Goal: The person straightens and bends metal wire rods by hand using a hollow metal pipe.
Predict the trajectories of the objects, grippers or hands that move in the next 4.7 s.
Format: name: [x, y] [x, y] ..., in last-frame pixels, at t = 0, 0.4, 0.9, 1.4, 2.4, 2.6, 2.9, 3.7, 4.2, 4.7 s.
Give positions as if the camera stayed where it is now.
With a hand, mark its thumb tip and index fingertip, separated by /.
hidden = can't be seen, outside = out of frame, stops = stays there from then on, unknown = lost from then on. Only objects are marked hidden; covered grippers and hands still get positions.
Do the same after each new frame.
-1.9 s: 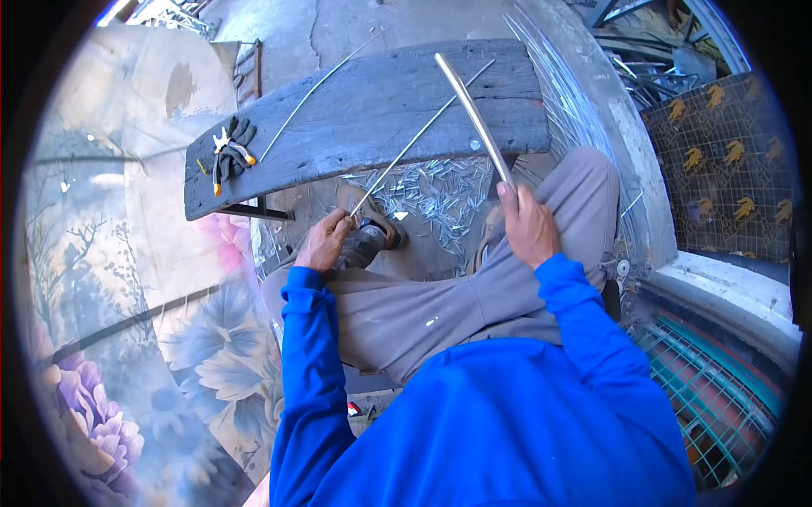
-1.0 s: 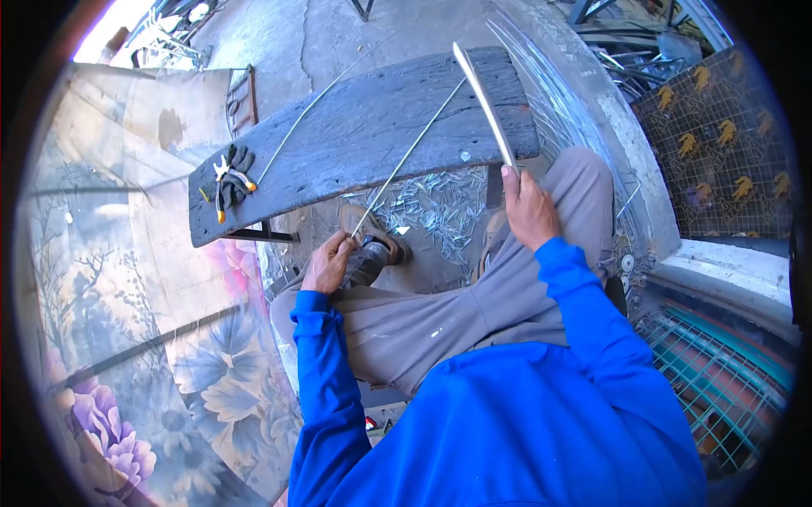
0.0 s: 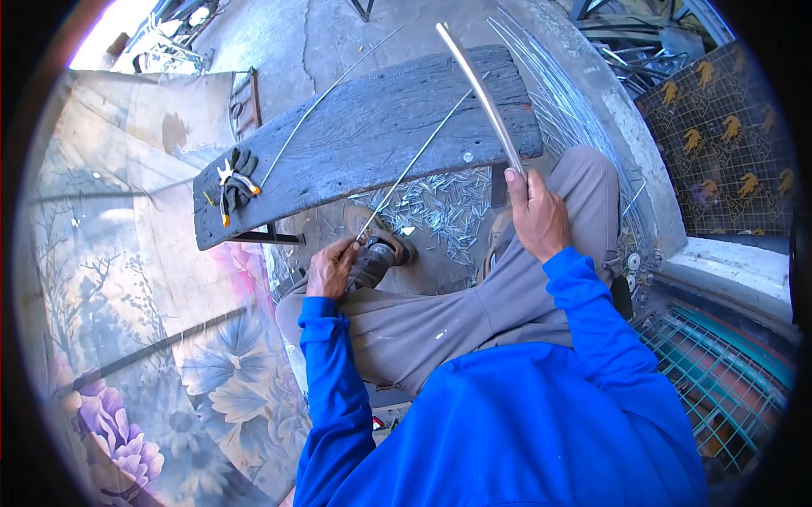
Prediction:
hollow metal pipe: [490, 105] [494, 105] [494, 117] [493, 114] [473, 127] [500, 115] [493, 117] [475, 137] [511, 125] [513, 126]
thin metal wire rod: [417, 155] [418, 156] [419, 156] [415, 165] [420, 156] [419, 157] [417, 159] [418, 158] [435, 178] [439, 183]
left hand: [355, 247]/[357, 241] [354, 250]/[354, 242] [355, 247]/[355, 238] [361, 253]/[360, 246] [363, 251]/[363, 245] [362, 250]/[362, 243] [362, 249]/[362, 246] [373, 248]/[380, 245] [469, 224]/[472, 218] [468, 232]/[466, 234]
right hand: [510, 173]/[522, 188] [515, 173]/[527, 186] [512, 167]/[525, 184] [515, 178]/[524, 197] [501, 176]/[516, 191] [510, 157]/[524, 178] [513, 162]/[525, 182] [500, 195]/[511, 211] [523, 178]/[519, 203] [524, 176]/[516, 202]

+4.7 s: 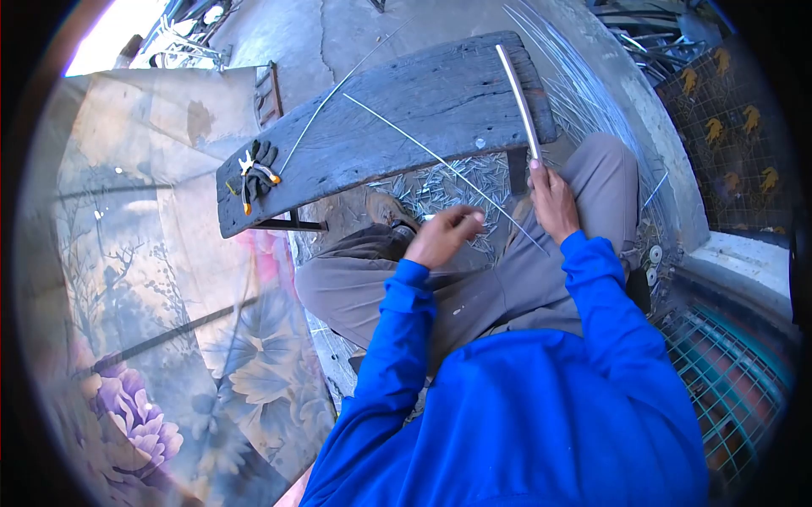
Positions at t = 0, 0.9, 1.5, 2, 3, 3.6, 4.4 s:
hollow metal pipe: [524, 112] [564, 116] [576, 118] [560, 118] [537, 113] [533, 114] [516, 101]
thin metal wire rod: [452, 169] [418, 174] [394, 85] [438, 156] [462, 154] [466, 165] [426, 153]
left hand: [480, 218]/[480, 220] [401, 175]/[401, 162] [376, 143]/[370, 143] [439, 229]/[437, 221] [462, 195]/[479, 188] [448, 183]/[480, 182] [394, 232]/[391, 238]
right hand: [536, 162]/[530, 188] [565, 153]/[549, 179] [574, 152]/[555, 175] [562, 155]/[549, 182] [544, 156]/[537, 182] [541, 158]/[536, 185] [532, 143]/[529, 171]

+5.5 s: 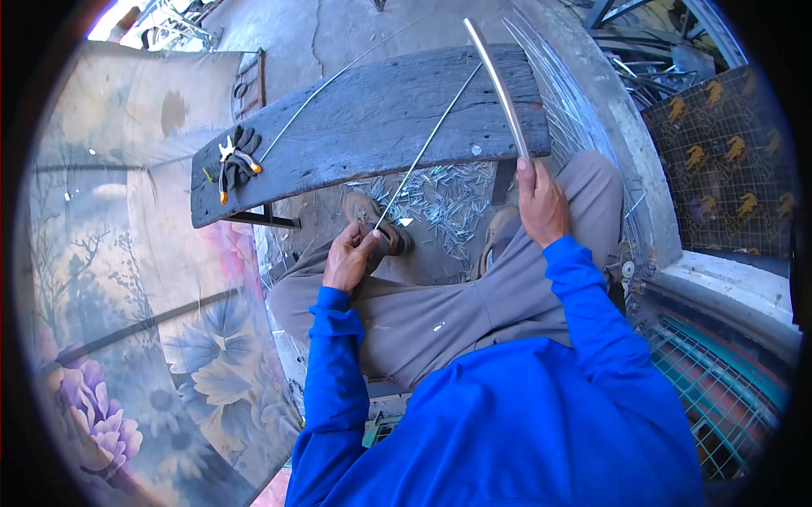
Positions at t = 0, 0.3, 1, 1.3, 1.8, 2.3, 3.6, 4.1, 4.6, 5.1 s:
hollow metal pipe: [504, 99] [501, 107] [510, 111] [514, 103] [515, 106] [514, 106] [469, 144] [537, 137] [508, 125] [504, 133]
thin metal wire rod: [422, 150] [419, 154] [423, 151] [424, 151] [427, 153] [425, 153] [430, 139] [478, 160] [506, 153] [457, 141]
left hand: [377, 233]/[368, 246] [378, 233]/[368, 247] [379, 232]/[373, 247] [378, 233]/[371, 247] [376, 236]/[368, 248] [376, 234]/[368, 248] [381, 222]/[374, 238] [465, 199]/[492, 202] [480, 159]/[526, 152] [429, 220]/[443, 224]
right hand: [524, 161]/[525, 174] [519, 171]/[525, 187] [522, 161]/[526, 178] [526, 153]/[529, 172] [534, 152]/[538, 175] [533, 150]/[537, 172] [501, 198]/[514, 214] [545, 177]/[529, 203] [526, 184]/[519, 205] [521, 186]/[518, 207]

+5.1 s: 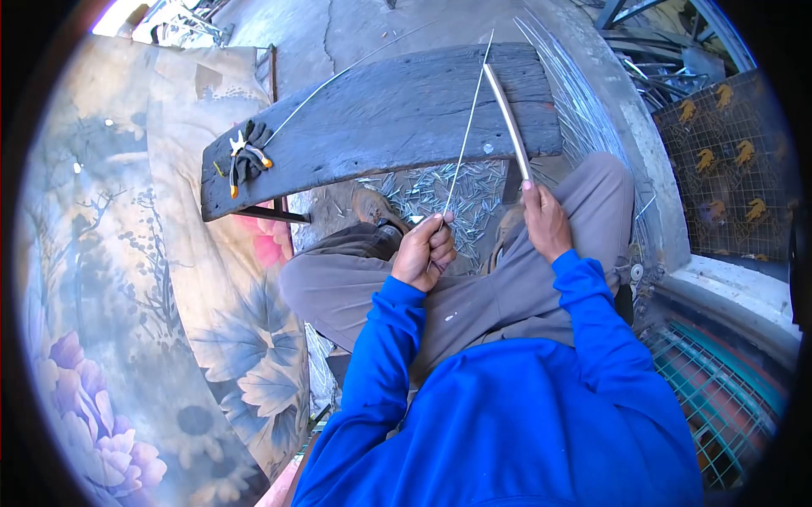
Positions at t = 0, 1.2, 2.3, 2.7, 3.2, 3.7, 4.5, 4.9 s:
hollow metal pipe: [513, 131] [477, 145] [573, 131] [551, 120] [527, 129] [502, 138] [510, 147] [495, 155]
thin metal wire rod: [466, 137] [444, 141] [584, 130] hidden hidden hidden hidden hidden
left hand: [437, 214]/[451, 219] [430, 202]/[435, 213] [583, 101]/[592, 123] [704, 170]/[674, 183] [555, 228]/[565, 214] [481, 213]/[501, 197] [422, 218]/[465, 184] [465, 210]/[462, 197]
right hand: [529, 182]/[526, 204] [501, 195]/[514, 209] [571, 175]/[554, 201] [540, 214]/[536, 204] [518, 190]/[517, 177] [499, 197]/[497, 187] [514, 196]/[522, 201] [495, 218]/[498, 217]

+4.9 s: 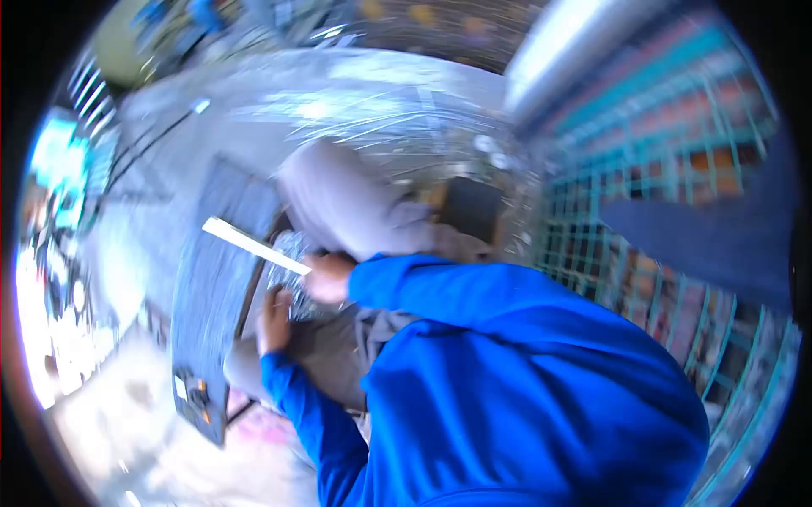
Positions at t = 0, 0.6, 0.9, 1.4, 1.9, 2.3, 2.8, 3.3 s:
hollow metal pipe: [260, 250] [173, 220] [152, 178] [186, 129] [171, 132] [163, 169] [223, 212] [244, 238]
thin metal wire rod: [162, 338] [162, 338] [162, 338] [212, 276] [180, 294] [140, 319] [243, 268] [231, 249]
left hand: [287, 296]/[283, 289] [236, 288]/[243, 278] [147, 267]/[154, 267] [226, 256]/[226, 253] [165, 241]/[165, 239] [132, 353]/[137, 357] [288, 324]/[293, 322] [268, 283]/[280, 281]
right hand: [304, 279]/[312, 271] [204, 232]/[220, 234] [169, 192]/[182, 193] [183, 140]/[192, 146] [178, 145]/[188, 151] [170, 178]/[180, 184] [258, 226]/[278, 219] [286, 235]/[301, 225]

